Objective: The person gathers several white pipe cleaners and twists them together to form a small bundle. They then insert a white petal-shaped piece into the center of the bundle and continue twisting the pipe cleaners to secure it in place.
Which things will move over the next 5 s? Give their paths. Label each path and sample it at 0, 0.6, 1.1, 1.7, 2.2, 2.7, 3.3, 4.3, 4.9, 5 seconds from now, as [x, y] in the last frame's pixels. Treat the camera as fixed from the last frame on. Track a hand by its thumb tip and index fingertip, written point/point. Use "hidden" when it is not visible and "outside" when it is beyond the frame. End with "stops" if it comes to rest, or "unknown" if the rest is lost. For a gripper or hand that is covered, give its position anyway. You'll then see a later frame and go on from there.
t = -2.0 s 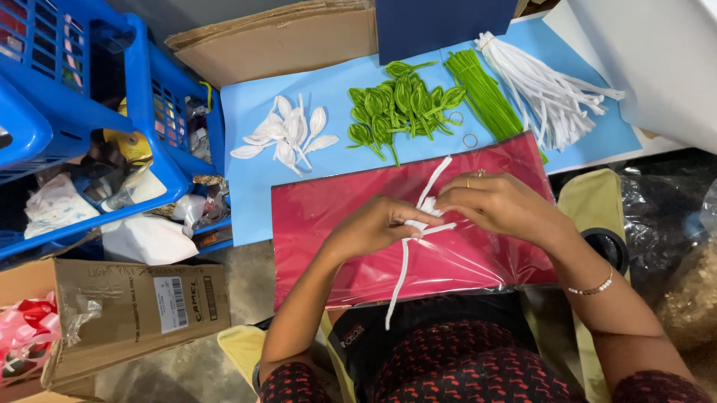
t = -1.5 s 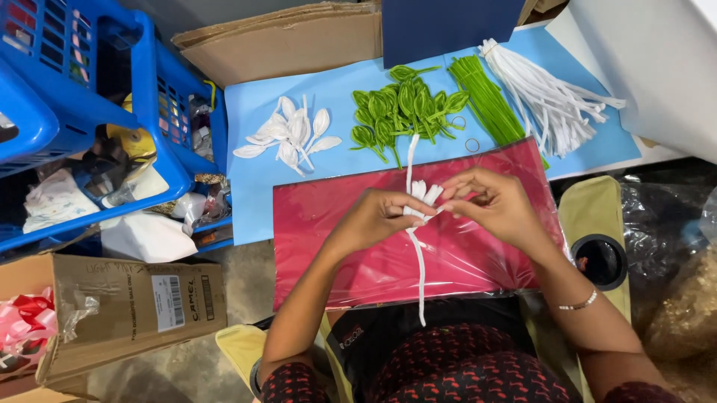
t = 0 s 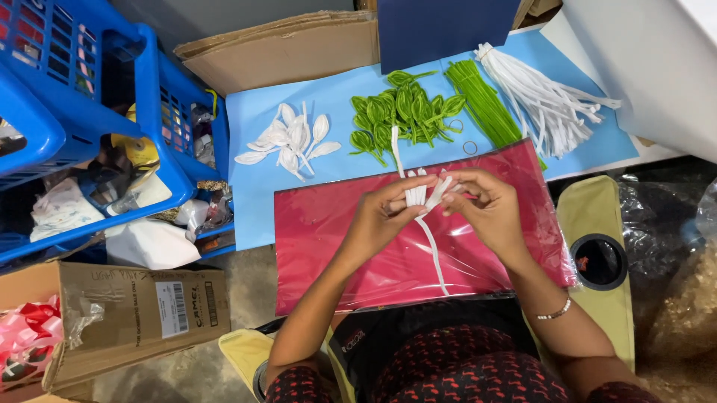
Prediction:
white pipe cleaner petal bundle: [420, 198] [421, 194] [424, 189] [426, 188] [421, 196] [425, 212] [425, 215] [422, 239] [424, 224] [424, 225]
left hand: [427, 213]/[433, 177] [427, 203]/[431, 174] [429, 201]/[440, 187] [435, 209]/[445, 199] [429, 213]/[442, 196] [437, 232]/[450, 219] [432, 237]/[446, 226] [431, 259]/[449, 244] [425, 243]/[438, 234] [428, 247]/[440, 238]
right hand: [445, 195]/[446, 175] [449, 181]/[448, 171] [446, 179]/[444, 158] [442, 183]/[442, 171] [445, 189]/[438, 171] [436, 211]/[420, 187] [441, 216]/[424, 193] [428, 220]/[422, 189] [426, 209]/[426, 202] [425, 211]/[424, 202]

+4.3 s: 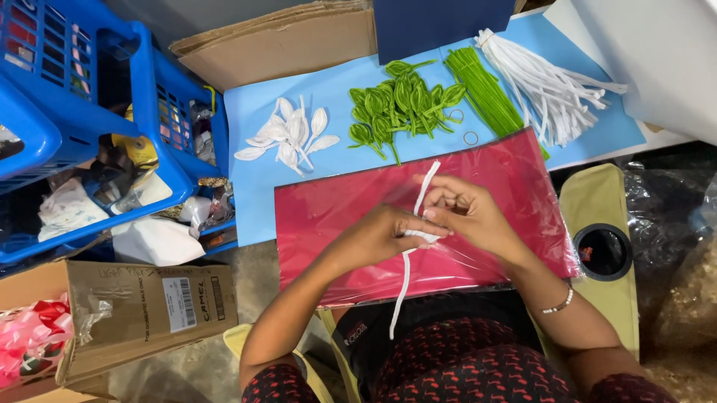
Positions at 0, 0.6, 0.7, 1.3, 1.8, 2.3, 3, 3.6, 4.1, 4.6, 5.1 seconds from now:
white pipe cleaner petal bundle: [420, 233] [422, 217] [422, 218] [421, 205] [401, 181] [411, 207] [425, 217] [435, 203] [434, 196] [431, 196] [441, 186]
left hand: [429, 253]/[448, 237] [423, 237]/[436, 227] [426, 241]/[438, 231] [426, 224]/[438, 215] [415, 200]/[422, 175] [408, 233]/[421, 212] [424, 240]/[440, 227] [427, 211]/[417, 181] [414, 202]/[415, 193] [435, 200]/[433, 190] [445, 188]/[442, 177]
right hand: [426, 214]/[420, 182] [424, 203]/[424, 195] [423, 204]/[422, 195] [439, 205]/[438, 192] [415, 227]/[404, 232] [438, 201]/[439, 193] [433, 216]/[426, 195] [448, 194]/[443, 187] [453, 184]/[448, 180] [442, 193]/[443, 181] [452, 184]/[458, 177]

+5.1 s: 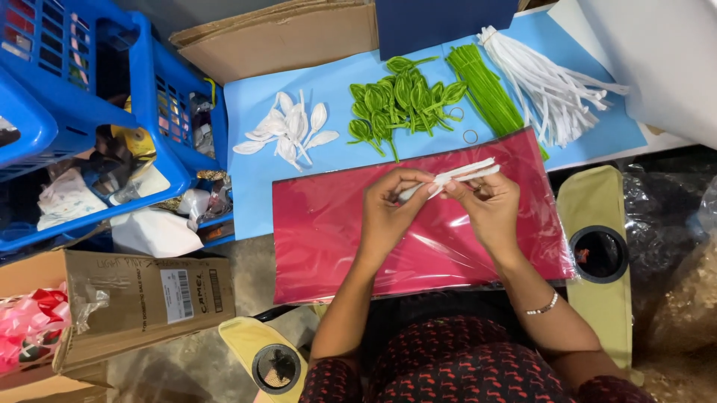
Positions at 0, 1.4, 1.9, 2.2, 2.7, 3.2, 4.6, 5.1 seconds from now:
white pipe cleaner petal bundle: [435, 182] [438, 187] [436, 192] [439, 199] [421, 178] [419, 173] [428, 205] [396, 173]
left hand: [438, 185]/[436, 174] [443, 194]/[446, 179] [435, 198]/[432, 187] [439, 206]/[438, 193] [422, 184]/[424, 176] [419, 174]/[420, 162] [431, 207]/[433, 197] [408, 169]/[410, 162]
right hand: [446, 181]/[452, 174] [451, 180]/[451, 177] [448, 188]/[448, 179] [455, 187]/[452, 178] [433, 167]/[429, 173] [419, 189]/[423, 188] [432, 194]/[429, 191] [415, 155]/[419, 156]

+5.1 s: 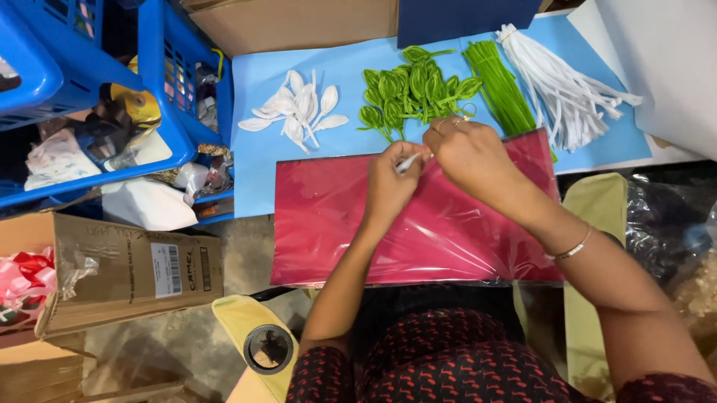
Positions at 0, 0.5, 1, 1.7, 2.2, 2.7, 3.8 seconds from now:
white pipe cleaner petal bundle: [411, 161] [434, 148] [455, 176] [410, 169] [442, 166] [447, 177] [430, 228]
left hand: [424, 158]/[427, 152] [432, 147]/[435, 138] [459, 176]/[463, 168] [424, 167]/[426, 164] [438, 167]/[441, 160] [441, 180]/[442, 175] [441, 223]/[446, 202]
right hand: [433, 145]/[436, 147] [451, 149]/[448, 152] [460, 162]/[463, 163] [435, 156]/[441, 157] [456, 160]/[457, 163] [456, 170]/[459, 162] [445, 226]/[444, 229]

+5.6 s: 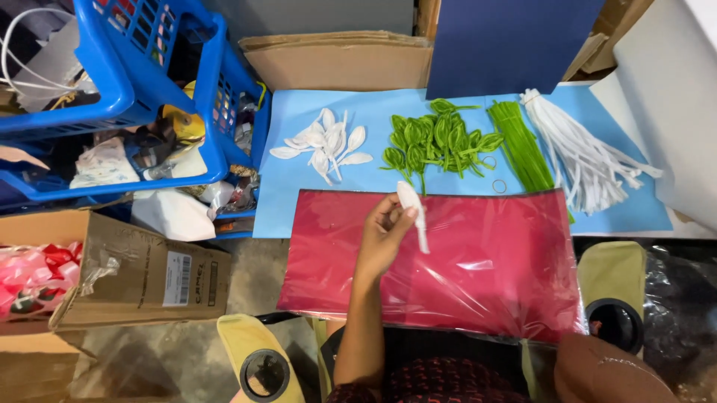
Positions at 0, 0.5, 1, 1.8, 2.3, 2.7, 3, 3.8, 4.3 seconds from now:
white pipe cleaner petal bundle: [411, 206] [478, 228] [477, 221] [428, 212] [433, 216] [444, 225] [432, 220] stops
left hand: [411, 212]/[412, 200] [482, 238]/[474, 221] [475, 228]/[473, 212] [419, 211]/[413, 198] [425, 215]/[424, 198] [433, 222]/[441, 203] [422, 222]/[428, 197] stops

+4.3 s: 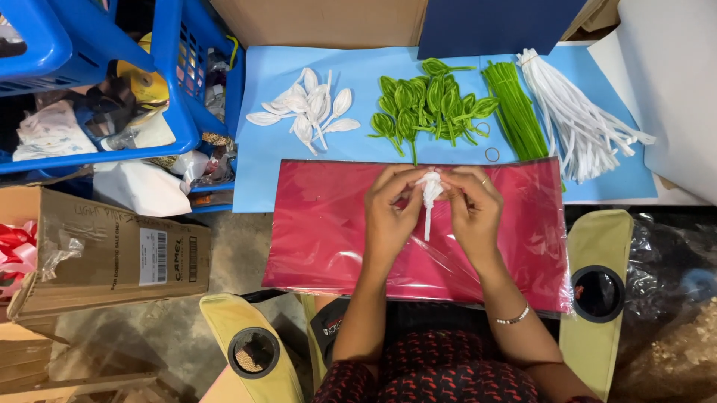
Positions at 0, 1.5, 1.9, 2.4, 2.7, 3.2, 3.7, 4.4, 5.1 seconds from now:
white pipe cleaner petal bundle: [430, 190] [421, 179] [424, 181] stops
right hand: [446, 180]/[441, 175] [430, 175]/[428, 164] [430, 176]/[432, 170] [425, 176]/[428, 170] [425, 176]/[428, 170] [430, 176]/[430, 171] [439, 172]/[439, 169] [442, 177]/[433, 174] [435, 178]/[438, 169]

